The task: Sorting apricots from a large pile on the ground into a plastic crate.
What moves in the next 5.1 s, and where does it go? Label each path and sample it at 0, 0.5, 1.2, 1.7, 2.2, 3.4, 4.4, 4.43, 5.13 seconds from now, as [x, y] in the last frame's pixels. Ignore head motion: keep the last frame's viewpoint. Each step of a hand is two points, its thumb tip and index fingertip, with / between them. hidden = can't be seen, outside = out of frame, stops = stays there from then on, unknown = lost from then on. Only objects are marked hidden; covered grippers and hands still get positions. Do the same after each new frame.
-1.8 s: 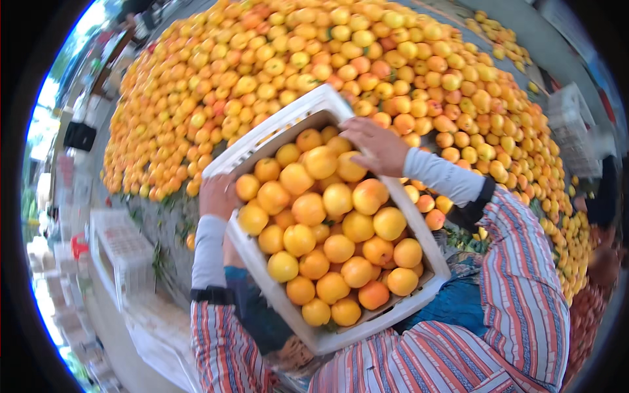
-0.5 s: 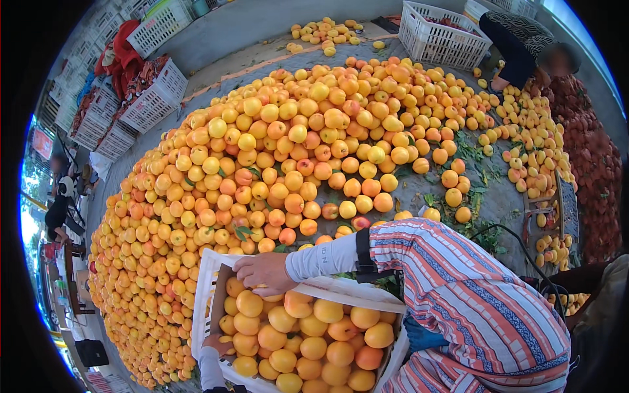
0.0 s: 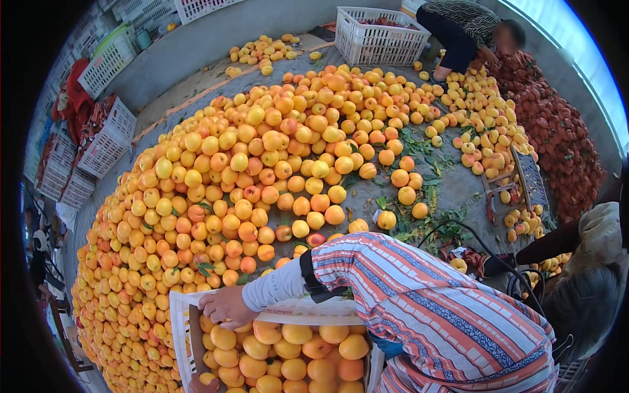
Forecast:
white plastic crate of apricots: [277, 349] [284, 353] [277, 342] [277, 333] [277, 332] [271, 373] stops
yellow apricot: [207, 380] [177, 337] hidden hidden hidden outside stops
yellow-orange apricot: hidden [369, 170] [369, 170] [354, 160] [360, 166] [197, 381] [216, 388] stops
left hand: [214, 381]/[199, 375] [187, 338]/[162, 327] [322, 308]/[317, 295] [320, 300]/[317, 292] [322, 301]/[318, 293] outside [217, 381]/[208, 376] stops
right hand: [225, 326]/[222, 320] [189, 320]/[186, 311] [349, 197]/[359, 191] [352, 171]/[357, 154] [358, 180]/[365, 155] [211, 377]/[192, 360] [193, 367]/[203, 365] [193, 365]/[202, 364] [216, 351]/[209, 344]

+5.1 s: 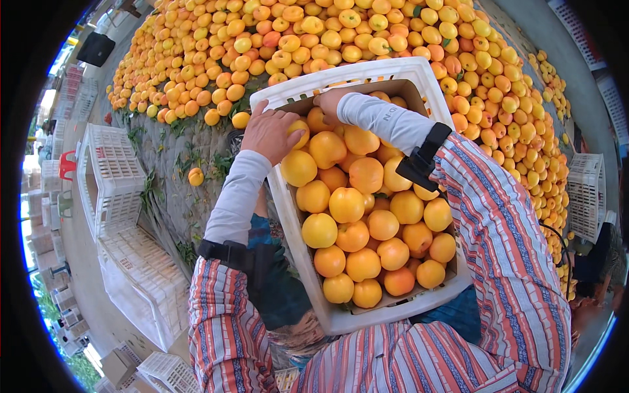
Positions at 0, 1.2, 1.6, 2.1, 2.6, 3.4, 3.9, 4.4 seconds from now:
white plastic crate of apricots: [364, 196] [363, 194] [385, 191] [390, 195] [383, 198] [391, 194] [388, 189] [383, 191]
yellow-orange apricot: [297, 134] [296, 132] [292, 133] [287, 132] [276, 132] [280, 132] [275, 132] [271, 134]
left hand: [301, 131]/[294, 118] [295, 131]/[292, 114] [289, 139]/[289, 116] [281, 128]/[280, 117] [269, 124]/[264, 117] [277, 123]/[266, 114] [269, 122]/[263, 116] [263, 126]/[259, 120]
right hand: [325, 118]/[324, 106] [328, 114]/[319, 105] [478, 61]/[471, 54] [477, 182]/[476, 183] [513, 192]/[508, 194] [494, 176]/[500, 178] [503, 166]/[505, 165] [508, 152]/[508, 152]

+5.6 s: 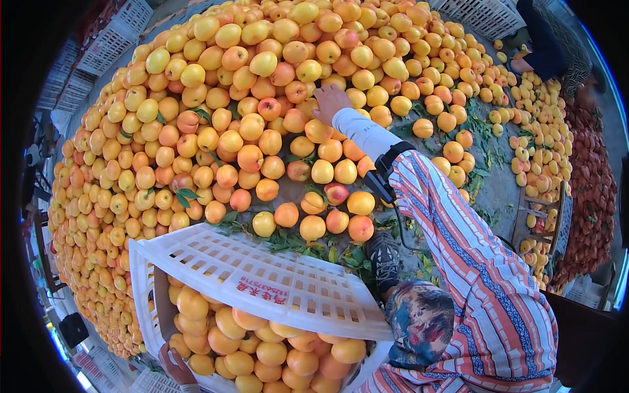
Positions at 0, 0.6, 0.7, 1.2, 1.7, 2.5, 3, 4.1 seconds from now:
white plastic crate of apricots: [258, 312] [260, 310] [260, 309] [261, 307] [260, 302] [253, 298] [257, 303] [242, 336]
large golden apricot: hidden hidden hidden hidden hidden [327, 90] [337, 79] [145, 322]
right hand: [317, 111]/[323, 93] [325, 100]/[330, 95] [334, 88]/[341, 84] [340, 85]/[342, 91] [320, 85]/[337, 92] [320, 99]/[339, 91] [335, 85]/[347, 71] [129, 310]/[143, 300]

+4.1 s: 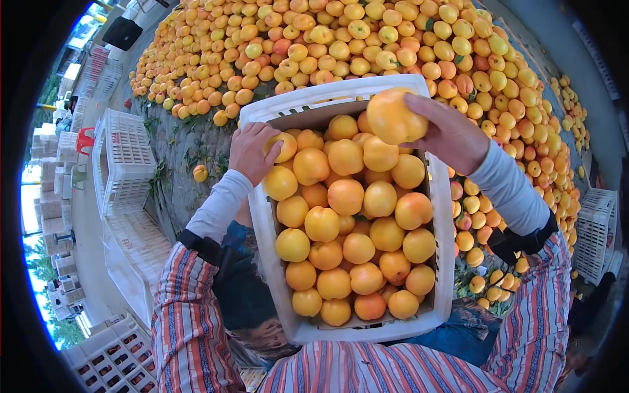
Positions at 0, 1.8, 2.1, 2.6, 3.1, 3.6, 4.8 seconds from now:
white plastic crate of apricots: [349, 211] [345, 215] [352, 211] [360, 209] [371, 198] hidden [348, 210]
large golden apricot: [396, 116] [308, 125] [299, 118] [304, 126] stops
orange apricot: hidden hidden hidden hidden hidden [525, 74] [346, 122]
left hand: [279, 144]/[276, 134] [289, 149]/[294, 120] [286, 152]/[291, 119] [282, 154]/[282, 121] [286, 154]/[286, 120] unknown
right hand: [418, 99]/[394, 104] [299, 127]/[319, 115] [292, 129]/[308, 121] [451, 96]/[450, 89] [535, 145]/[543, 147] [515, 76]/[531, 76] [341, 120]/[356, 104]

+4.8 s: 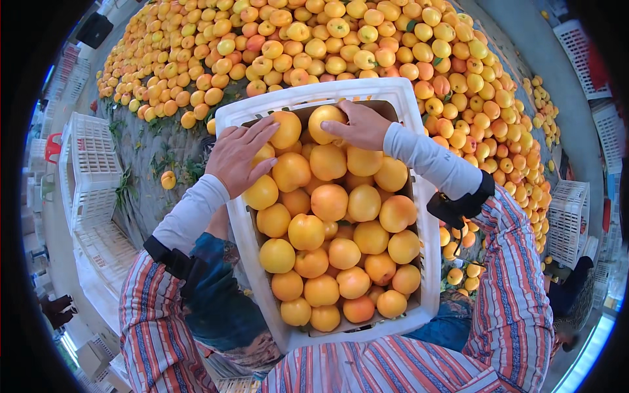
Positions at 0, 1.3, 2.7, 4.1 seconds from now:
white plastic crate of apricots: [332, 216] [350, 199] [345, 166] [332, 210]
yellow-orange apricot: hidden hidden [456, 34] [354, 122]
right hand: [323, 121]/[336, 105] [434, 101]/[438, 98] [434, 38]/[438, 35] [356, 123]/[367, 106]

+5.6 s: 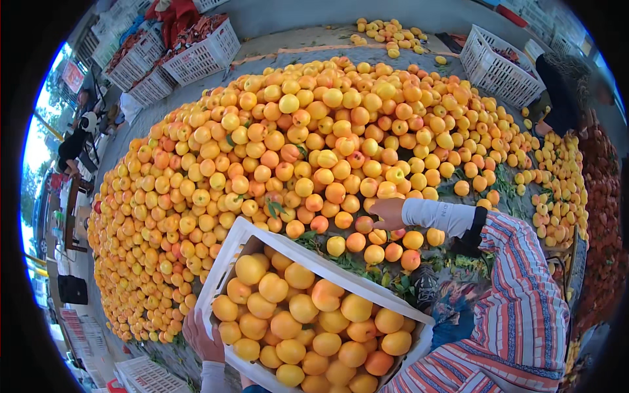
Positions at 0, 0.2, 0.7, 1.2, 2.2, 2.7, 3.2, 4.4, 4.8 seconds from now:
white plastic crate of apricots: [310, 314] [309, 315] [311, 310] [309, 296] [305, 316] [304, 319] [301, 324] [302, 321] [308, 322]
yellow apricot: hidden hidden hidden [386, 89] [258, 238] [268, 254] [267, 253] [272, 254] [273, 251]
left hand: [217, 328]/[198, 312] [201, 317]/[185, 307] [199, 319]/[187, 311] [204, 327]/[190, 316] [205, 313]/[192, 307] [206, 312]/[193, 305] [260, 272]/[246, 254] [270, 262]/[249, 244] [281, 257]/[261, 240]
right hand: [374, 228]/[374, 217] [379, 231]/[379, 219] [374, 155]/[377, 146] [390, 96]/[385, 84] [268, 249]/[243, 218] [284, 258]/[254, 249] [278, 262]/[256, 246] [327, 218]/[309, 196] [400, 224]/[389, 205]

